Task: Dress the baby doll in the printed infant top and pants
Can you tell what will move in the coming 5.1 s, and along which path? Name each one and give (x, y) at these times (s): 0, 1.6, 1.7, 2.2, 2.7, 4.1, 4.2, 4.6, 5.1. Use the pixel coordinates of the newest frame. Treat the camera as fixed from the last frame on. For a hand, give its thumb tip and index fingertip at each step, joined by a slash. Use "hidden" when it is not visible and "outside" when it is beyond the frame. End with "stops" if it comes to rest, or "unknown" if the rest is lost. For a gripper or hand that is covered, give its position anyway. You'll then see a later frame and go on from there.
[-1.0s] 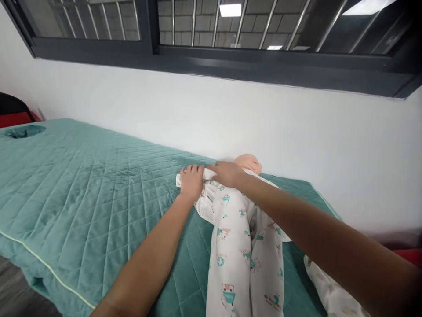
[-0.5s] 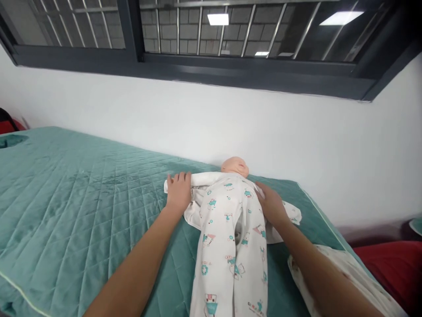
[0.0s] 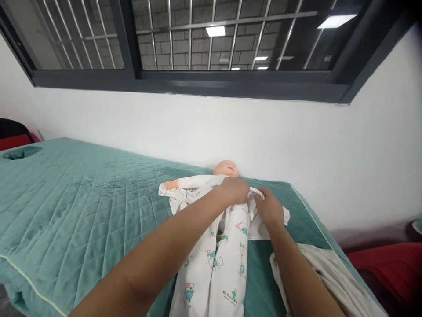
baby doll with white cloth body: (220, 191) (203, 184) (202, 184) (199, 185) (201, 186) (207, 190) stops
white pants with teal print: (218, 251) (218, 251) (218, 251) (218, 251) (218, 251) (200, 261) (200, 261) (200, 269) (200, 271)
white top with teal print: (257, 220) hidden (246, 215) (247, 215) (249, 215) stops
left hand: (246, 198)/(242, 197) (238, 187)/(242, 183) (236, 187)/(241, 182) (236, 187)/(239, 182) (239, 194)/(241, 185) (197, 189)/(199, 189) (195, 188)/(196, 188) (196, 194)/(195, 194) (174, 227)/(177, 220)

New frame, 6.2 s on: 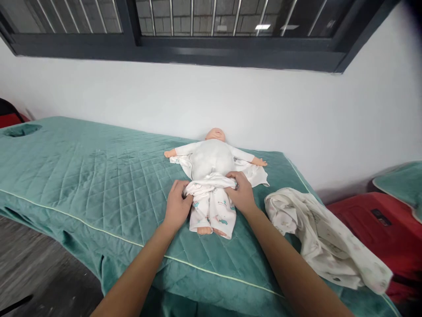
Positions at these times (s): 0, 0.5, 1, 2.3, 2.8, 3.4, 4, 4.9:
white pants with teal print: (212, 203) (211, 205) (211, 212) (250, 241) (237, 249) (171, 163) (157, 220) (159, 207)
left hand: (188, 195)/(193, 189) (190, 206)/(193, 206) (202, 236)/(199, 202) (181, 185)/(192, 188) unknown
right hand: (227, 184)/(226, 178) (224, 199)/(224, 198) (218, 227)/(219, 225) unknown

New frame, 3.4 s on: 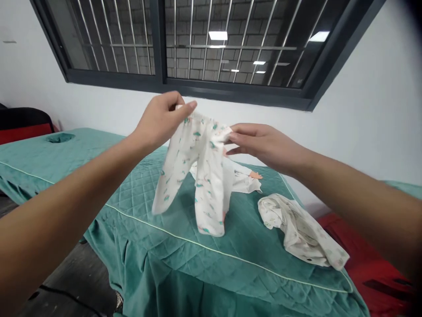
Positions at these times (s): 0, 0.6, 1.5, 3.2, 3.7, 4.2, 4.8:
baby doll with white cloth body: (219, 169) (219, 169) (219, 169) (220, 169) hidden hidden (210, 157)
white pants with teal print: (199, 166) (174, 213) (176, 204) stops
left hand: (198, 104)/(183, 119) (182, 181)/(177, 191) (182, 193)/(176, 205) (207, 166)/(210, 167) unknown
right hand: (230, 134)/(219, 143) outside (220, 292)/(221, 294) unknown

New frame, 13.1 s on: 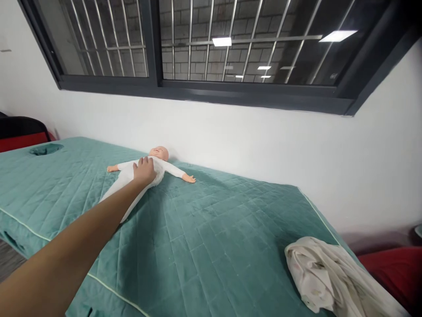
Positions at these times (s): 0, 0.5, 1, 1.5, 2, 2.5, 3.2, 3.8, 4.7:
cream printed long-sleeve top: (336, 282) (336, 282) outside outside outside (251, 297) (240, 299) (249, 313) (230, 221)
crumpled cream pants: hidden hidden hidden hidden hidden (230, 273) outside outside outside

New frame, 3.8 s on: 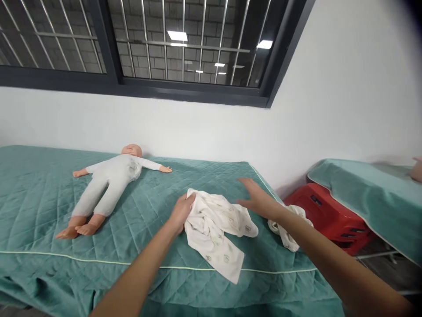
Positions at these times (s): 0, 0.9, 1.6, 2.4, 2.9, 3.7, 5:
cream printed long-sleeve top: (216, 227) (198, 179) (197, 199) (199, 191) (199, 192) (198, 190) (201, 194)
left hand: (199, 192)/(202, 195) (152, 163)/(153, 163) (191, 186)/(191, 186) (190, 175)/(187, 170) (190, 177)/(184, 173) (131, 259)/(124, 240) (189, 205)/(191, 199)
right hand: (240, 199)/(236, 179) (252, 169)/(243, 167) (207, 189)/(204, 185) (208, 176)/(208, 174) (206, 178)/(210, 173) (210, 202)/(212, 191) (250, 177)/(253, 174)

